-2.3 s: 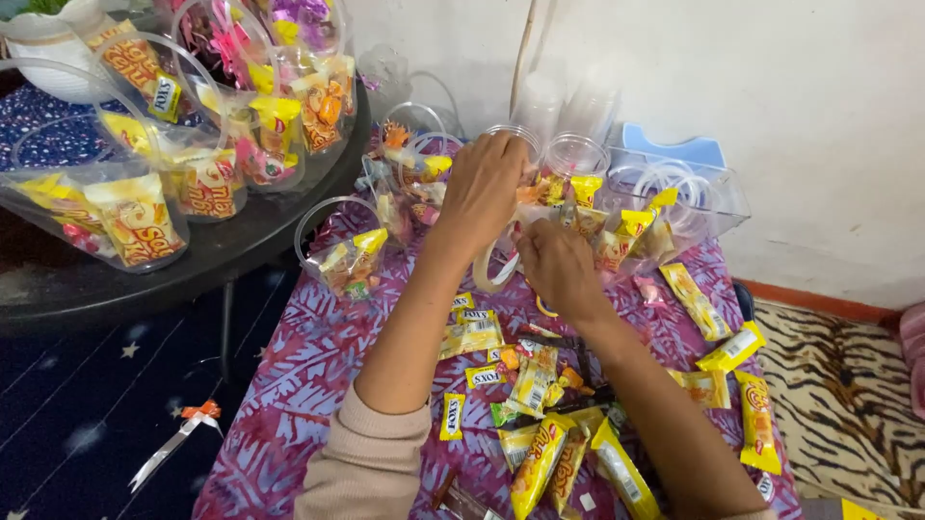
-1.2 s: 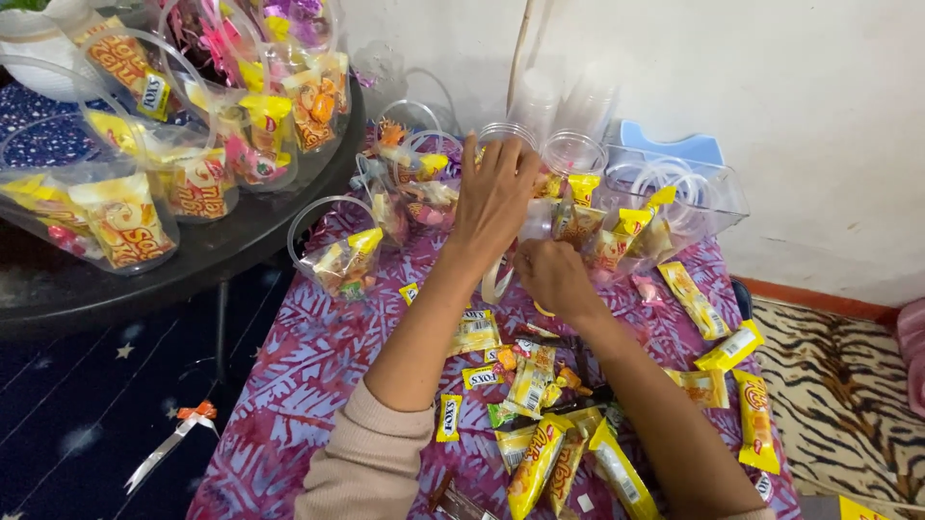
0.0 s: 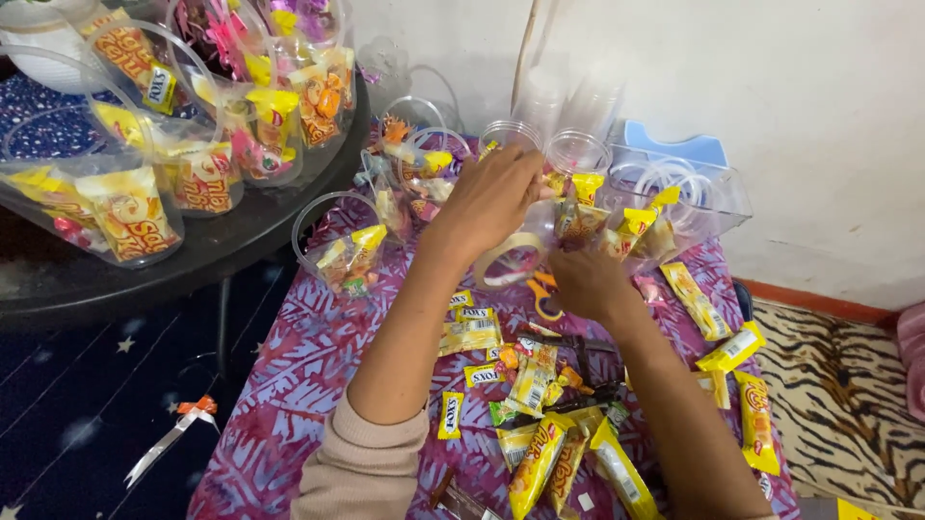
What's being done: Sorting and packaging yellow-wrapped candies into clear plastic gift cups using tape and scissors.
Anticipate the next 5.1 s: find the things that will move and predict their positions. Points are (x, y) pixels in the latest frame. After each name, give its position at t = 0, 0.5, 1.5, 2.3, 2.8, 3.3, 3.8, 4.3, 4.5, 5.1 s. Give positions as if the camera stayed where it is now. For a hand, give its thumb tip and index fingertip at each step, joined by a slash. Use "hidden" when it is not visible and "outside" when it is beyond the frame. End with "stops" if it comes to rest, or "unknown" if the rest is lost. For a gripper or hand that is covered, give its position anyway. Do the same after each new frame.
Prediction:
roll of clear tape: (509, 261) (508, 257) (510, 269) (510, 274) (503, 279) (478, 285) stops
orange-handled scissors: (545, 290) (550, 302) (577, 263) (569, 260) (549, 277) (498, 326) (494, 315) (510, 313) stops
strip of clear tape: hidden hidden hidden hidden (540, 214) (548, 209) (562, 195) (589, 179) stops
left hand: (538, 184)/(534, 190) (525, 187)/(527, 185) (537, 202)/(544, 198) (556, 214)/(543, 215) (538, 195)/(533, 202) (552, 193)/(541, 201) (559, 186)/(552, 180) (584, 178)/(571, 180) (582, 182)/(573, 183) (585, 185)/(576, 188)
right hand: (557, 300)/(561, 268) (554, 304)/(572, 298) (586, 293)/(584, 239) (584, 286)/(567, 240) (570, 293)/(548, 259) (518, 337)/(499, 303) (514, 303)/(517, 323) (602, 186)/(626, 175) (594, 186)/(615, 183) (619, 175)/(617, 181)

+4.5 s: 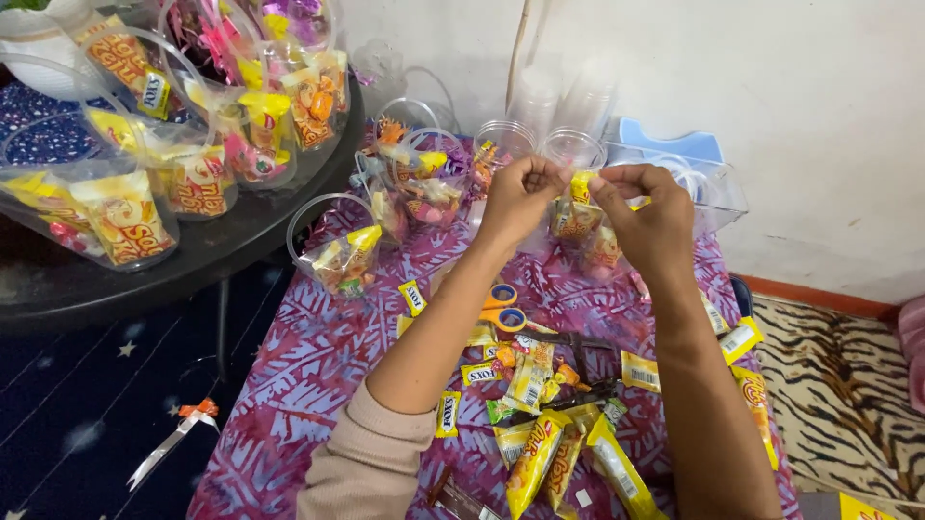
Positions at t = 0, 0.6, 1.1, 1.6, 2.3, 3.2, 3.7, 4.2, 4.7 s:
clear handled gift cup with yellow candies: (603, 248) (603, 248) (603, 248) (603, 248) (616, 234) (588, 258) (581, 258) stops
strip of clear tape: (581, 173) (584, 174) (591, 176) (600, 181) (712, 179) (703, 177) (713, 184) (748, 143) (689, 152)
left hand: (574, 178)/(566, 179) (577, 182)/(569, 184) (584, 182)/(575, 185) (580, 182)/(570, 192) (597, 261)/(628, 226) (560, 260)/(575, 258) (552, 260)/(559, 258) (534, 245)/(568, 240) (582, 202)/(569, 172)
right hand: (586, 182)/(607, 179) (611, 171)/(609, 176) (615, 175)/(623, 179) (623, 180)/(628, 184) (718, 188)/(744, 160) (695, 189)/(727, 157) (702, 205)/(740, 170) (762, 151)/(804, 141) (701, 148)/(734, 123)

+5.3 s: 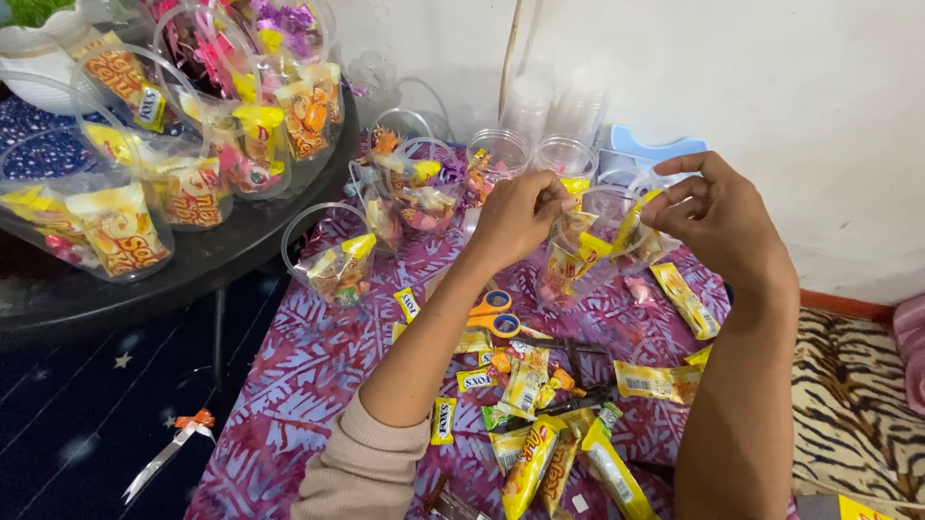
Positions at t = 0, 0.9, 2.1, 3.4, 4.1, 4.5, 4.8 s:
strip of clear tape: (637, 211) (625, 232) (595, 244) (588, 249) hidden hidden hidden
left hand: (565, 207)/(559, 210) (575, 288)/(581, 231) (579, 270)/(585, 247) (577, 267)/(577, 254) (571, 258)/(571, 247) stops
right hand: (652, 218)/(659, 172) (646, 244)/(644, 204) (622, 272)/(610, 193) (611, 267)/(593, 192) (613, 271)/(596, 192) (607, 262)/(585, 189) (607, 261)/(585, 191)

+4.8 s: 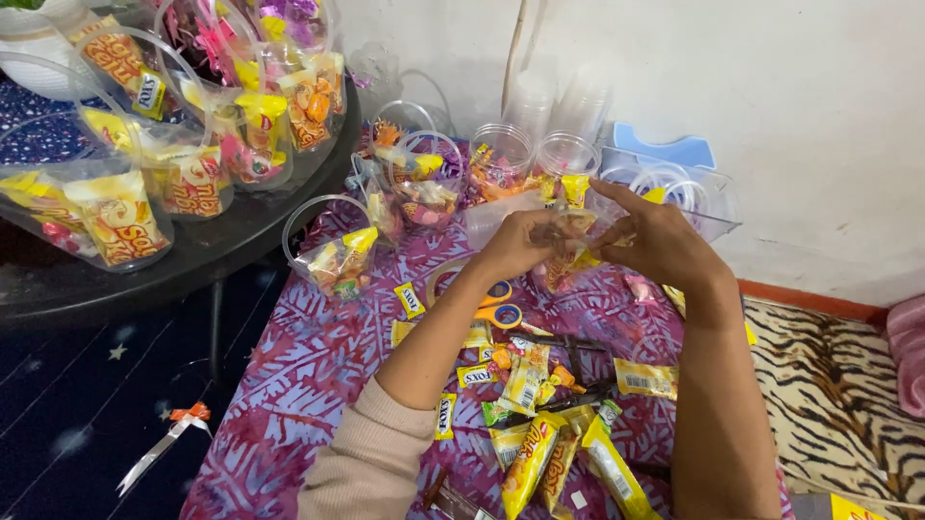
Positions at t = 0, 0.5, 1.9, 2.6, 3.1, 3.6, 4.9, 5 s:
left hand: (574, 248)/(567, 238) (569, 242)/(567, 240) (562, 238)/(558, 241) (563, 236)/(555, 243) (561, 237)/(555, 239) (562, 240)/(550, 246) (560, 240)/(574, 221) (561, 242)/(575, 222)
right hand: (609, 255)/(589, 184) (607, 254)/(589, 188) (601, 254)/(598, 198) (601, 253)/(601, 198) (600, 251)/(601, 197) (598, 256)/(601, 203) (594, 258)/(585, 242) (594, 259)/(585, 244)

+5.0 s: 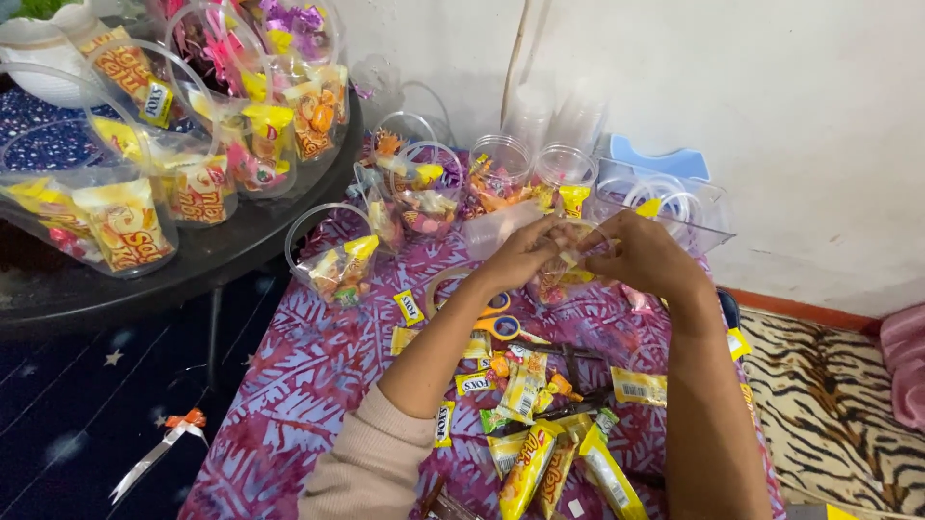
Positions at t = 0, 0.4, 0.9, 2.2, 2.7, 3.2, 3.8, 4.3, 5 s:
right hand: (591, 267)/(582, 252) (589, 268)/(580, 257) (589, 265)/(585, 247) (573, 253)/(589, 236) (584, 251)/(597, 251) stops

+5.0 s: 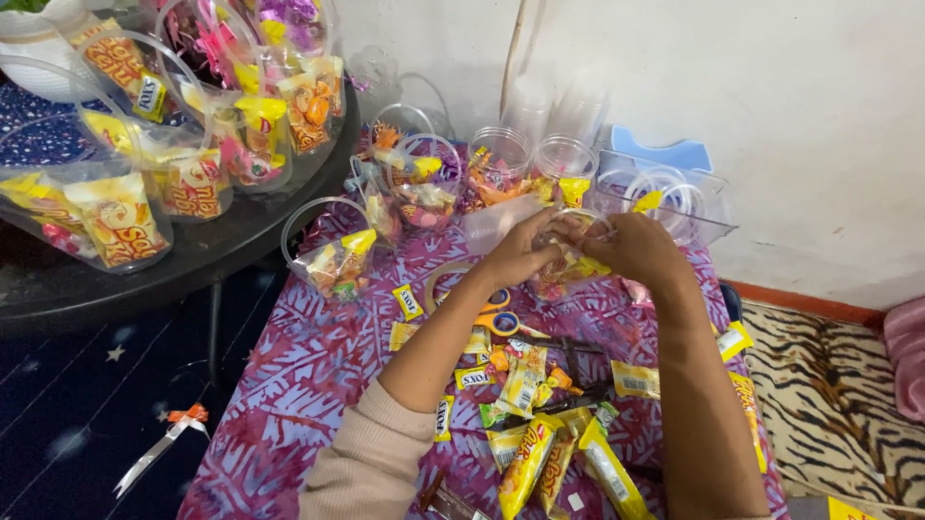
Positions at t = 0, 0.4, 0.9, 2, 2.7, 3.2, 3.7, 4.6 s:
clear handled gift cup with yellow candies: (568, 261) (570, 261) (569, 262) (570, 266) (584, 263) (583, 263) (591, 253) (428, 228)
left hand: (561, 252)/(574, 226) (560, 254)/(572, 226) (562, 252)/(577, 222) (570, 251)/(577, 228) (580, 266)/(582, 220) (577, 284)/(580, 240) (578, 273)/(586, 218) (345, 68)/(370, 54)
right hand: (582, 241)/(591, 239) (583, 243)/(596, 235) (592, 241)/(600, 236) (604, 217)/(600, 209) (611, 207)/(609, 200) (612, 209)/(609, 198) (620, 201)/(624, 193) (447, 171)/(441, 163)

